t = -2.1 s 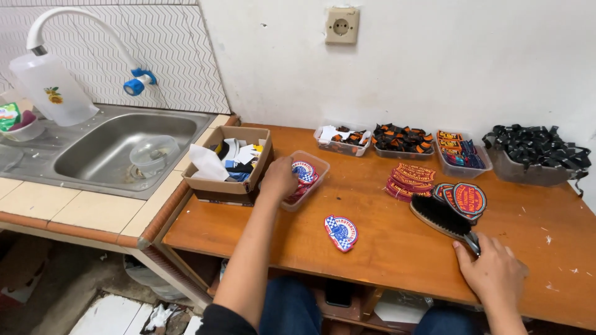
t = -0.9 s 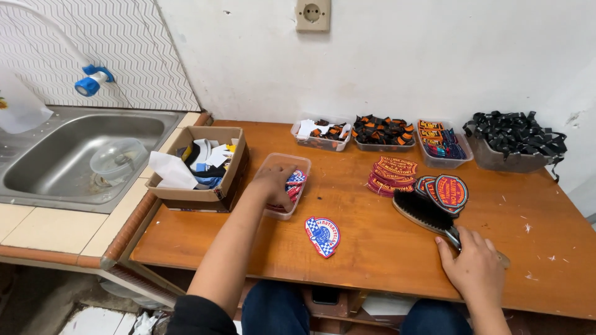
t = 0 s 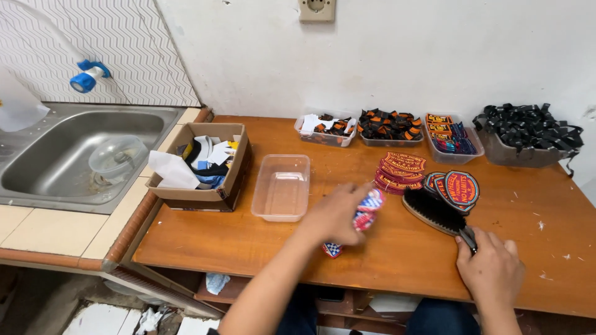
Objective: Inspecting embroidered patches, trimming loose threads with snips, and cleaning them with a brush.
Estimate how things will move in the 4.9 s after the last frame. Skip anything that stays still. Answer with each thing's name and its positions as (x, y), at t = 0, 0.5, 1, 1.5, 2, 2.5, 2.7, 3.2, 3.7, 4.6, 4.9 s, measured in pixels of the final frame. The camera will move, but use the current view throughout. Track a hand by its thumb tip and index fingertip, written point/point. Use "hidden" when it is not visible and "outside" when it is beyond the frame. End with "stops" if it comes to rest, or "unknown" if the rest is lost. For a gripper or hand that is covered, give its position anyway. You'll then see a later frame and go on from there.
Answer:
wooden brush with black bristles: (441, 216) (479, 212) (450, 198) (386, 233) (383, 269) (449, 222) (379, 233) (369, 245) (345, 268) (327, 263) (363, 264)
black thread snips: (468, 241) (506, 250) (477, 240) (422, 287) (434, 312) (471, 282) (424, 281) (416, 291) (388, 294) (367, 290) (423, 300)
clear plastic container: (281, 187) (281, 187) (281, 187) (281, 187) (281, 187) (297, 188) (305, 194) (298, 206) (328, 216) (317, 207) (282, 200)
stack of red, white and blue patches: (367, 210) (381, 235) (370, 235) stops
checkered motorcycle patch: hidden hidden (375, 229) (346, 234) (258, 244) hidden hidden hidden (249, 252) stops
left hand: (360, 235)/(368, 184) (373, 218)/(376, 211) (360, 226)/(369, 218) (338, 228)/(347, 221) (286, 230)/(261, 200) (271, 238)/(280, 228) (277, 238)/(282, 233) (277, 239)/(283, 234) (282, 247)/(285, 244) (279, 246)/(283, 246) (273, 240)/(272, 238)
right hand: (460, 240)/(469, 235) (502, 239)/(508, 240) (457, 233)/(462, 209) (404, 273)/(414, 249) (403, 305)/(404, 275) (436, 264)/(457, 240) (394, 273)/(405, 242) (387, 284)/(397, 255) (362, 297)/(357, 269) (345, 293)/(340, 266) (394, 301)/(382, 269)

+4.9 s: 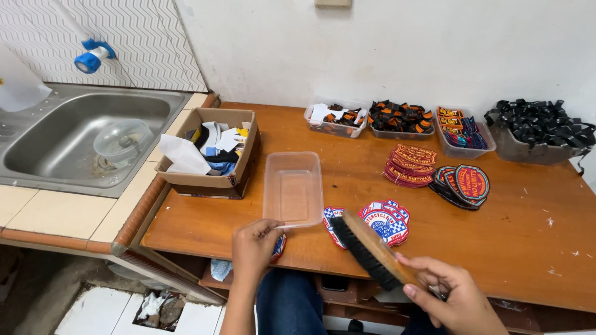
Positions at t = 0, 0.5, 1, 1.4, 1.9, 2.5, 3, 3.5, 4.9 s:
wooden brush with black bristles: (376, 255) (438, 255) (486, 257) (467, 258) (472, 262) (493, 266) (537, 291) (534, 291) (401, 277)
black thread snips: (436, 292) (493, 304) (536, 309) (514, 308) (520, 312) (541, 320) outside outside outside
clear plastic container: (293, 189) (300, 189) (300, 189) (316, 193) (291, 183) stops
checkered motorcycle patch: (334, 224) (334, 224) (334, 224) (334, 224) (334, 224) (353, 256) hidden hidden hidden
checkered motorcycle patch: (277, 245) (257, 231) (304, 182) (299, 191) stops
checkered motorcycle patch: hidden (382, 229) (382, 229) (381, 229) (325, 189) (367, 283) (436, 302) (413, 298) (371, 286)
left hand: (284, 229)/(283, 227) (256, 210)/(254, 200) (305, 176)/(302, 177) (369, 241)/(356, 232) (315, 199)/(317, 202) (353, 292)/(350, 270) (414, 305)/(411, 307) (398, 300)/(399, 294) (357, 291)/(366, 271)
right hand: (406, 293)/(394, 260) (460, 297)/(461, 262) (502, 297)/(509, 272) (486, 303)/(489, 271) (491, 306)/(493, 275) (510, 312)/(515, 282) outside/(561, 309) outside/(556, 306) (416, 326)/(424, 296)

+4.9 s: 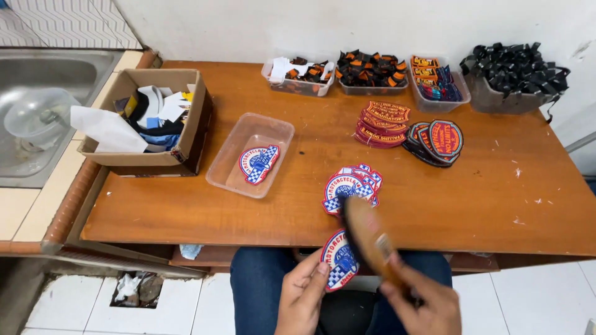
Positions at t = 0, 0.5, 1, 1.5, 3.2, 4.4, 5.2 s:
wooden brush with black bristles: (372, 244) (437, 223) (446, 219) (425, 229) (352, 262) (426, 242) (413, 233)
black thread snips: (414, 298) (459, 286) (466, 279) (453, 285) hidden (470, 287) (450, 279)
checkered motorcycle patch: (341, 261) (242, 149) (255, 151) (249, 158) (249, 158) hidden hidden
checkered motorcycle patch: (347, 193) (347, 193) (347, 193) (344, 200) (357, 224) (246, 160) (237, 166)
checkered motorcycle patch: hidden hidden hidden hidden (347, 199) (347, 199) (334, 197)
left hand: (327, 267)/(335, 244) (227, 158)/(227, 147) (258, 149)/(250, 160) (336, 210)/(324, 202) (327, 239)/(334, 224) (241, 152)/(239, 165) (318, 208)/(314, 207)
right hand: (388, 291)/(396, 261) (433, 264)/(452, 239) (441, 264)/(459, 239) (425, 267)/(443, 245) (385, 286)/(404, 272) (451, 281)/(439, 260) (431, 272)/(432, 245)

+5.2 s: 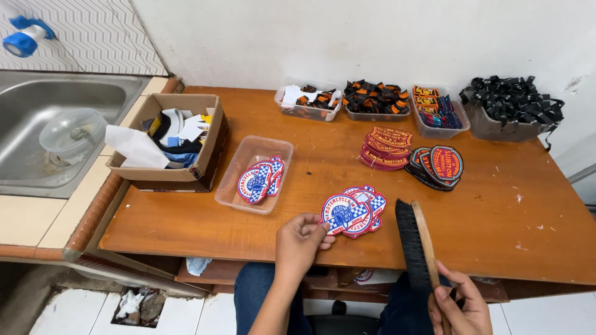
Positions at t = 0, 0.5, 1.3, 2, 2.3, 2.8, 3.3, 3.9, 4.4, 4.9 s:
wooden brush with black bristles: (419, 251) (366, 260) (378, 238) (392, 237) (392, 234) (422, 237) (420, 240) (406, 246) (393, 254) (368, 259)
black thread snips: (456, 298) (406, 311) hidden hidden hidden (444, 291) (443, 292) (435, 299) hidden hidden
checkered motorcycle patch: (343, 214) (337, 238) (344, 253) (344, 252) (331, 251) (254, 178) stops
checkered motorcycle patch: hidden (342, 210) (342, 210) (342, 210) (342, 210) (342, 210) (348, 217) (334, 239) (332, 244) (339, 258)
left hand: (327, 225)/(323, 224) (331, 254)/(333, 238) (334, 276)/(334, 245) (332, 280)/(331, 241) (318, 279)/(316, 238) (258, 202)/(223, 175) (340, 229)/(323, 213) (332, 243)/(334, 238) (300, 234)/(335, 236) (334, 265)/(336, 229)
right hand: (437, 290)/(437, 264) (383, 300)/(390, 275) (386, 284)/(394, 258) (390, 288)/(398, 264) (392, 279)/(400, 256) (417, 273)/(434, 252) (420, 278)/(434, 259) (410, 286)/(422, 262) (402, 295)/(412, 269) (377, 302)/(386, 277)

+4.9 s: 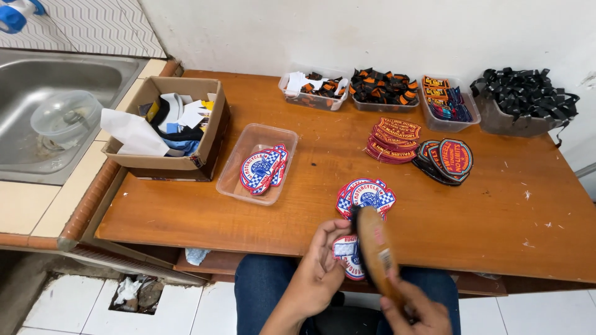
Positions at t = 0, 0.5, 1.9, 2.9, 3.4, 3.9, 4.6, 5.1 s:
wooden brush with black bristles: (375, 255) (370, 254) (359, 283) (342, 273) (385, 240) (416, 237) (411, 243) (410, 243)
checkered motorcycle patch: (350, 256) (337, 247) (335, 229) (352, 239) (258, 164) (264, 165) stops
checkered motorcycle patch: (370, 198) (370, 198) (370, 198) (370, 198) (370, 198) (370, 198) (370, 201) (353, 205)
left hand: (343, 262)/(346, 225) (334, 254)/(304, 208) (330, 255)/(345, 244) (326, 254)/(335, 247) (242, 169)/(241, 163) (251, 173)/(245, 174) (371, 217)/(340, 202) (343, 219)/(342, 208)
right hand: (384, 299)/(394, 274) (375, 308)/(381, 283) (388, 324)/(379, 294) (361, 305)/(361, 287) (392, 281)/(399, 258) (418, 275)/(430, 253) (414, 282)/(424, 259) (409, 285)/(422, 262)

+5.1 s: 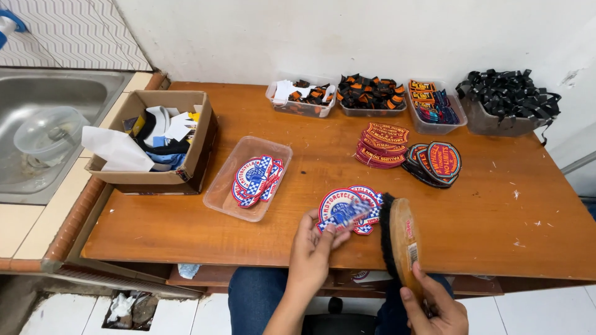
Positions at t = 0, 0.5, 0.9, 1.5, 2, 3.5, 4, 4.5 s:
wooden brush with black bristles: (401, 248) (333, 280) (389, 243) (334, 296) (368, 258) outside (361, 303) (398, 282)
checkered motorcycle patch: (343, 211) (352, 236) (347, 247) (338, 251) (330, 264) (307, 282) (250, 164) (245, 165)
left hand: (334, 226)/(332, 215) (345, 265)/(350, 241) (340, 275)/(345, 259) (308, 274)/(322, 257) (315, 281)/(330, 262) (283, 257)/(296, 259) (240, 169)/(233, 185) (242, 171)/(233, 158)
right hand: (402, 290)/(414, 266) (360, 321)/(360, 291) (386, 296)/(397, 272) outside/(353, 307) (377, 297)/(384, 269) (359, 327)/outside (397, 322)/(397, 317) (421, 326)/(423, 295)

